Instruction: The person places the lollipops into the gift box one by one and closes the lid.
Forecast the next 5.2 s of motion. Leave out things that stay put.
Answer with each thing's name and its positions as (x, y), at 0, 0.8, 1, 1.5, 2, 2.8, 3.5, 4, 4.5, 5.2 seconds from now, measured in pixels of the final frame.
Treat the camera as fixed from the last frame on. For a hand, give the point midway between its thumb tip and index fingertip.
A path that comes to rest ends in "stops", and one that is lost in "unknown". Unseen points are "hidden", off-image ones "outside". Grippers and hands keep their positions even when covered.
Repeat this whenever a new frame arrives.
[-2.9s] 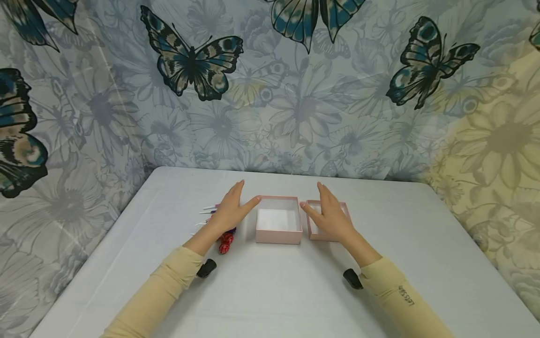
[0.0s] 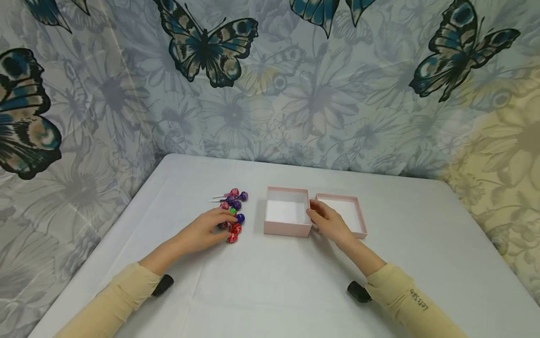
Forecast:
red lollipop: (232, 238) (232, 238) (232, 237) (234, 234) (238, 233) (250, 220) (273, 203) (292, 198) (296, 200) (300, 205)
left hand: (241, 228) (241, 240) (241, 239) (242, 237) (246, 236) (258, 223) (281, 206) (301, 199) (306, 202) (307, 209)

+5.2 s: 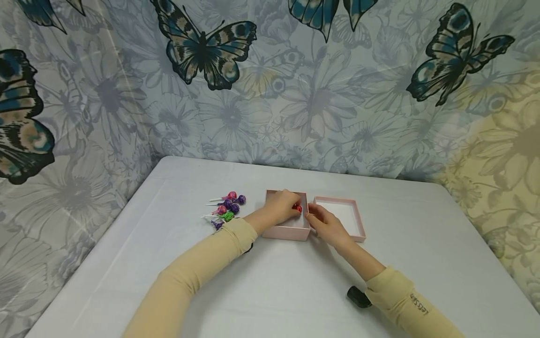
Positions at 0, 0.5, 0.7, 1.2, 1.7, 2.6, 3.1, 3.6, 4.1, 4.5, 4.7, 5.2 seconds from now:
left hand: (306, 212) (308, 212) (307, 211) (308, 211) (308, 210) (310, 203) (301, 191) (280, 196) (255, 208) (242, 214) (240, 218) (243, 230)

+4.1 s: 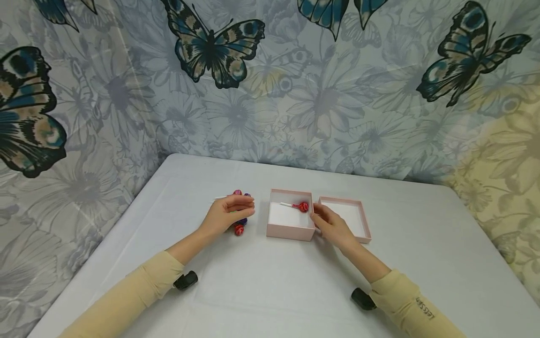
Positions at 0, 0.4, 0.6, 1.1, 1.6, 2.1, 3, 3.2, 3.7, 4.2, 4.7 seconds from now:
red lollipop: (239, 230) (239, 230) (239, 230) (239, 230) (240, 231) (240, 231) (241, 232) (242, 231) (242, 228) (245, 221) (258, 210)
left hand: (260, 206) (248, 212) (245, 216) (248, 228) (248, 234) (248, 234) (248, 235) (249, 234) (249, 231) (252, 224) (263, 212)

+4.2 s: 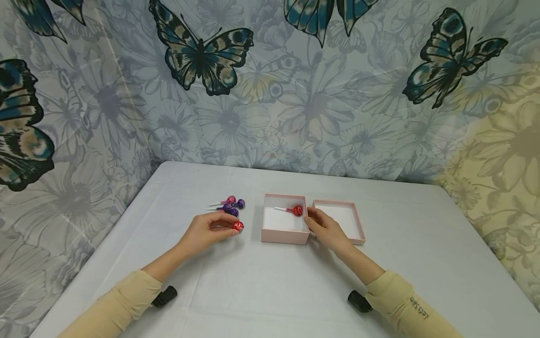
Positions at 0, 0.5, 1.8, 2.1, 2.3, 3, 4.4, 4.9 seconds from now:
red lollipop: (238, 226) (251, 215) (293, 207) (297, 210) (297, 213) (297, 219) stops
left hand: (245, 228) (256, 216) (301, 207) (304, 213) (306, 216) (306, 221) stops

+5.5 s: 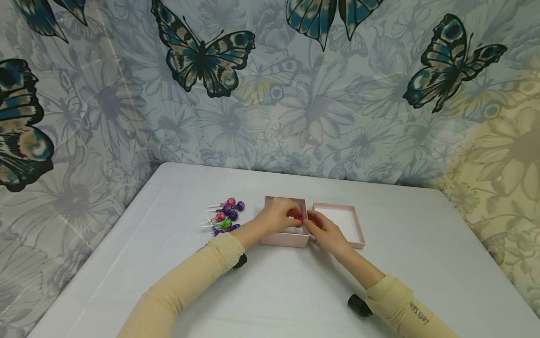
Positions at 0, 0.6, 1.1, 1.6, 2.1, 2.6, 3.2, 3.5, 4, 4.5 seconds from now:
left hand: (308, 221) (300, 211) (286, 213) (265, 220) (247, 224) (236, 227) stops

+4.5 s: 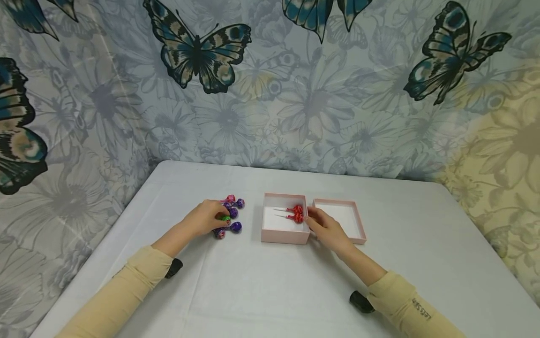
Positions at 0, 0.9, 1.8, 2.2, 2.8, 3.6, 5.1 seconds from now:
green lollipop: (226, 219) (225, 218) (233, 211) (243, 212) (270, 201) (293, 212) (298, 223)
left hand: (236, 222) (233, 220) (239, 212) (250, 213) (276, 202) (303, 213) (307, 227)

